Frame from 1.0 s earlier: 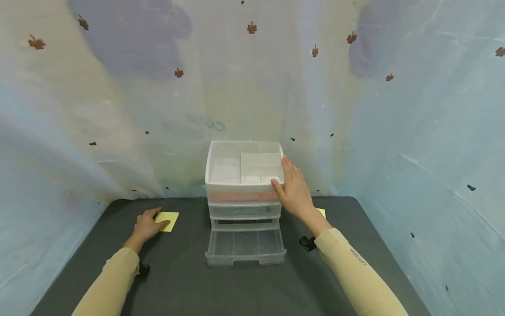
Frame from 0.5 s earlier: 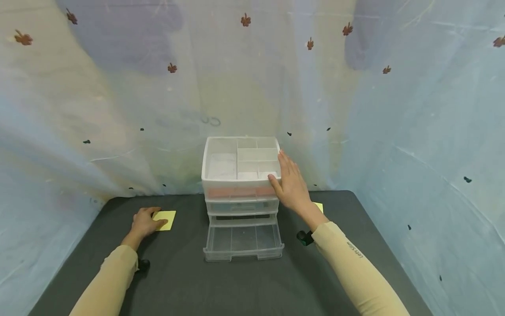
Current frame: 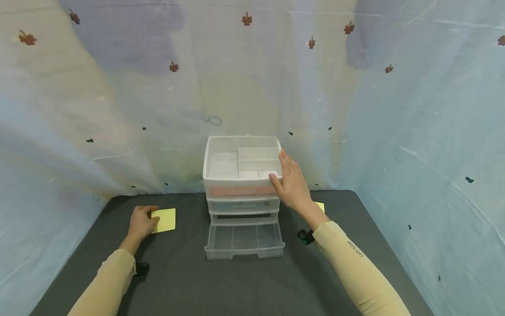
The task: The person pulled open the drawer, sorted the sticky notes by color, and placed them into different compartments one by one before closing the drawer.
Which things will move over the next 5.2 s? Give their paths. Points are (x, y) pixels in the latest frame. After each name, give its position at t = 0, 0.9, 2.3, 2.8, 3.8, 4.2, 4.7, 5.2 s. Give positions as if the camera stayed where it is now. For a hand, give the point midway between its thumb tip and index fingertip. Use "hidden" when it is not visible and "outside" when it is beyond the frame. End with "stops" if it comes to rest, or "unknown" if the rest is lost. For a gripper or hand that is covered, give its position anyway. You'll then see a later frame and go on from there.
yellow sticky note pad: (163, 220) (165, 221) (203, 222) (221, 223) (256, 229) (263, 235) (266, 239) (266, 239)
left hand: (152, 214) (152, 214) (187, 216) (206, 216) (244, 220) (254, 225) (257, 231) (257, 232)

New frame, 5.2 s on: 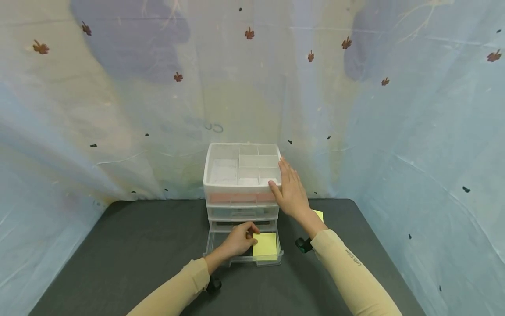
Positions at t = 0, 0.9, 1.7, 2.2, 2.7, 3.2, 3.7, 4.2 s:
left hand: (256, 239) (254, 244) (252, 234) (227, 204) (204, 182) (207, 179) stops
right hand: (272, 171) (272, 171) (274, 175) (295, 191) (317, 215) (331, 246) (337, 266) (340, 269)

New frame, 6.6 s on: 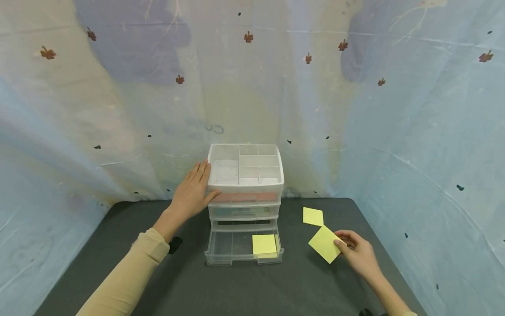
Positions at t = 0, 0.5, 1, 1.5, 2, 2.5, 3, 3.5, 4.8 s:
yellow sticky note pad: (327, 244) (312, 237) (296, 233) (281, 232) (269, 235) (257, 237) (249, 242) (245, 245) (245, 245)
right hand: (331, 238) (317, 231) (299, 227) (284, 226) (271, 227) (257, 230) (248, 234) (243, 238) (244, 239)

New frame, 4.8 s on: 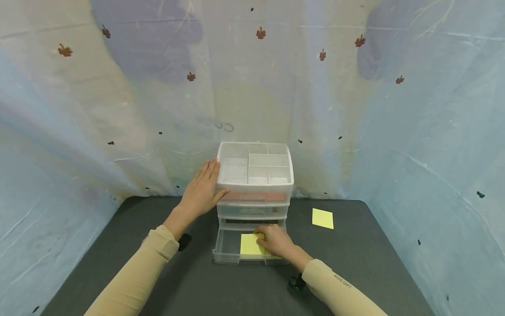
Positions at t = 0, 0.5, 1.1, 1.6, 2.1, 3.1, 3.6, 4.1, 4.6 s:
right hand: (252, 238) (253, 237) (254, 233) (268, 227) (298, 221) (323, 212) (321, 214) stops

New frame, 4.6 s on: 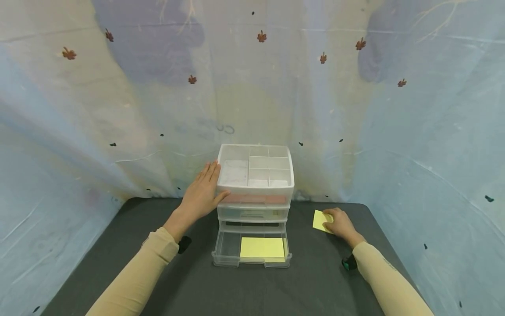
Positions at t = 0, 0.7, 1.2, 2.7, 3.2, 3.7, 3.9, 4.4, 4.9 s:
yellow sticky note pad: (323, 221) (323, 225) (324, 227) (306, 223) (294, 223) (280, 224) (275, 226) (262, 232) (247, 239)
right hand: (322, 219) (325, 217) (325, 220) (311, 218) (298, 217) (283, 219) (277, 220) (264, 227) (247, 232)

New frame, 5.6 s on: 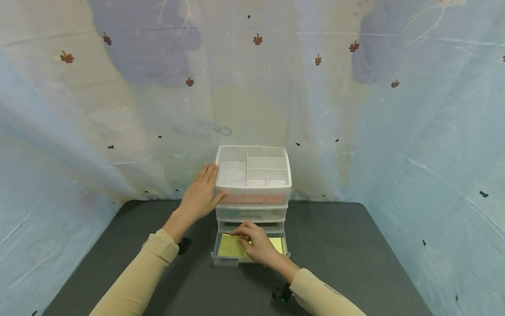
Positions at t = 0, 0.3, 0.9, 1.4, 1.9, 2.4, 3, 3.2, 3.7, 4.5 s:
right hand: (230, 239) (228, 241) (225, 239) (228, 238) (229, 243) (229, 240) (238, 231) (245, 234) (254, 250) (248, 270)

